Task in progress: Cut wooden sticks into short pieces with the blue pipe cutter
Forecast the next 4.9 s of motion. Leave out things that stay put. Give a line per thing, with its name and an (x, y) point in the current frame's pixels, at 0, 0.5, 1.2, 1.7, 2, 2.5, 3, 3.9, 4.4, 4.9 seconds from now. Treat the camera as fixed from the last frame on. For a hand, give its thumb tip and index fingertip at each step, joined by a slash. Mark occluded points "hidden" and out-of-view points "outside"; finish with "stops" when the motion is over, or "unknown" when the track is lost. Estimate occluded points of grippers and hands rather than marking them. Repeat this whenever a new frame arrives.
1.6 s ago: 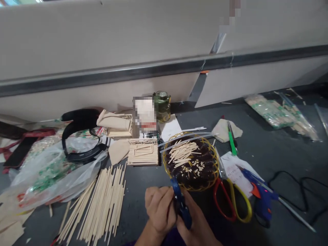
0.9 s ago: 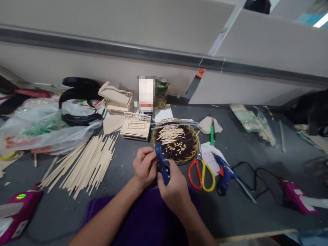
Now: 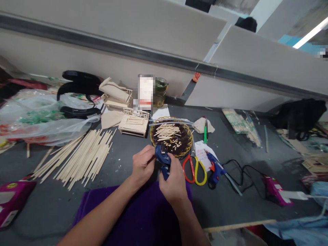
blue pipe cutter: (163, 160) (164, 161) (165, 161) (171, 155) (170, 155) (171, 154) (172, 159) (170, 156) stops
left hand: (155, 153)/(162, 157) (155, 153)/(164, 156) (156, 154)/(164, 155) (165, 148)/(168, 151) (165, 148)/(169, 150) (165, 148)/(169, 150) (165, 153)/(169, 152) (164, 149)/(168, 151) stops
right hand: (163, 172)/(167, 153) (164, 173)/(167, 153) (165, 173)/(164, 157) (167, 161)/(166, 166) (166, 161)/(166, 166) (166, 162)/(166, 166) (168, 169)/(166, 168) (166, 163)/(165, 168) stops

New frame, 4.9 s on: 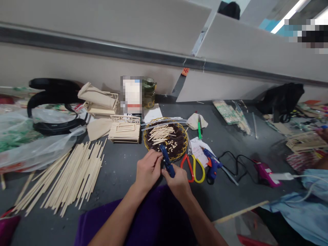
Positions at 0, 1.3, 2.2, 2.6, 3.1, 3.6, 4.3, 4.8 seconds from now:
blue pipe cutter: (167, 161) (162, 175) (161, 176) (174, 170) (179, 170) (184, 170) (194, 164) (188, 160)
short wooden stick: hidden (163, 158) (159, 162) (156, 153) (163, 167) (172, 184) (161, 167) (152, 153)
left hand: (160, 157)/(165, 158) (160, 162)/(164, 163) (155, 164)/(162, 167) (157, 155)/(160, 156) (163, 165)/(165, 171) (186, 191)/(177, 193) (163, 169)/(166, 168) (155, 156)/(155, 155)
right hand: (163, 170)/(164, 174) (171, 177)/(166, 168) (171, 176)/(164, 169) (178, 169)/(170, 162) unknown

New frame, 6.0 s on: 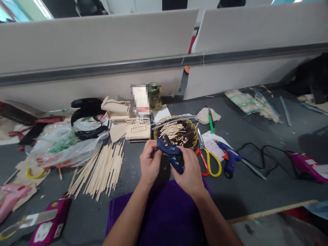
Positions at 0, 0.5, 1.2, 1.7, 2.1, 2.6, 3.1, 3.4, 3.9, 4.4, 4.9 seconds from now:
blue pipe cutter: (171, 151) (170, 155) (170, 158) (171, 154) (170, 152) (171, 151) (171, 152) (171, 159) (174, 156) (176, 155) (174, 154)
left hand: (163, 148)/(164, 148) (160, 148)/(163, 148) (161, 151)/(164, 152) (163, 149)/(165, 150) (164, 147)/(163, 146) (166, 149)/(165, 147) (161, 149)/(166, 148) (162, 153)/(166, 152) (159, 153)/(168, 152) (164, 152)/(171, 148) (163, 149)/(170, 148)
right hand: (174, 164)/(176, 148) (174, 166)/(174, 148) (174, 166)/(174, 149) (175, 165)/(175, 147) (175, 165)/(175, 147) (175, 164)/(176, 146) (175, 164)/(176, 146) (174, 166)/(177, 148) (174, 166)/(173, 155) (173, 164)/(172, 164) (171, 161)/(172, 163)

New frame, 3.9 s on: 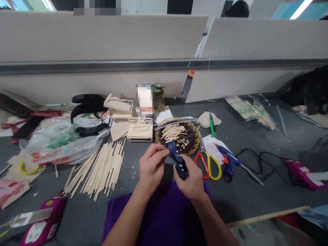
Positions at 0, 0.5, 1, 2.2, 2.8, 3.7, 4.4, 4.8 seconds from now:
short wooden stick: (167, 151) hidden hidden hidden hidden hidden (173, 146) (173, 145)
left hand: (164, 154)/(173, 153) (167, 153)/(174, 149) (165, 150)/(172, 149) (169, 149)/(171, 150) (174, 154)/(177, 156) (172, 152)/(178, 154) (173, 146)/(178, 149) (173, 145)/(177, 147)
right hand: (176, 167)/(176, 156) (175, 166)/(174, 165) (173, 162)/(174, 165) (180, 166)/(180, 153) (182, 167)/(183, 151) (177, 167)/(178, 153) (176, 160)/(177, 163) (176, 160)/(177, 162)

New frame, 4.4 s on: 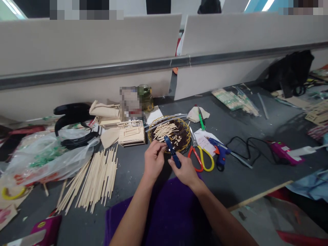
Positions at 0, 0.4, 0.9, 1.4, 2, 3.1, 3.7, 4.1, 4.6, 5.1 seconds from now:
blue pipe cutter: (172, 151) (172, 150) (171, 155) (172, 159) (171, 159) (171, 157) (170, 157) (170, 157) (171, 157) (172, 160)
left hand: (164, 146)/(169, 148) (164, 145)/(168, 146) (161, 152)/(167, 150) (163, 155)/(172, 155) (162, 155)/(169, 154) (164, 152)/(169, 152) (163, 150)/(167, 152) (163, 152)/(167, 153) stops
right hand: (170, 159)/(172, 162) (170, 158)/(171, 161) (172, 165)/(170, 161) (175, 171)/(171, 158) (176, 171)/(173, 152) (171, 165)/(172, 167) (170, 165)/(171, 166) (171, 166)/(171, 165) (170, 164)/(169, 163) (170, 164)/(170, 168)

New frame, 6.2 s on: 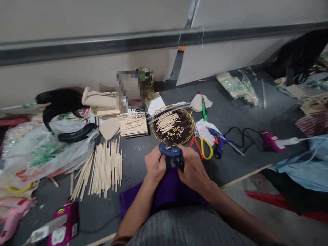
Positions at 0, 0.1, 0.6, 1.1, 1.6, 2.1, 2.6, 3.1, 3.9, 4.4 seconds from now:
blue pipe cutter: (173, 153) (173, 153) (176, 152) (176, 153) (177, 153) (175, 150) (174, 150) (183, 150) (179, 155) (176, 156)
short wooden stick: (168, 148) (169, 148) (170, 147) (171, 148) (169, 146) (166, 143) (165, 141) (168, 143) (177, 150) hidden
left hand: (164, 151)/(168, 156) (165, 152)/(169, 155) (168, 150)/(170, 151) (169, 151)/(172, 154) (171, 151)/(174, 154) (169, 145)/(171, 151) (167, 144)/(169, 144) (168, 145)/(169, 144) (175, 151)/(176, 154) (173, 150)/(174, 156)
right hand: (180, 164)/(178, 146) (181, 164)/(178, 146) (184, 164)/(181, 146) (183, 165)/(181, 146) (182, 164)/(180, 152) (177, 158)/(177, 157) (177, 158)/(177, 157) (183, 160)/(181, 156) (183, 165)/(183, 148) (180, 164)/(178, 156)

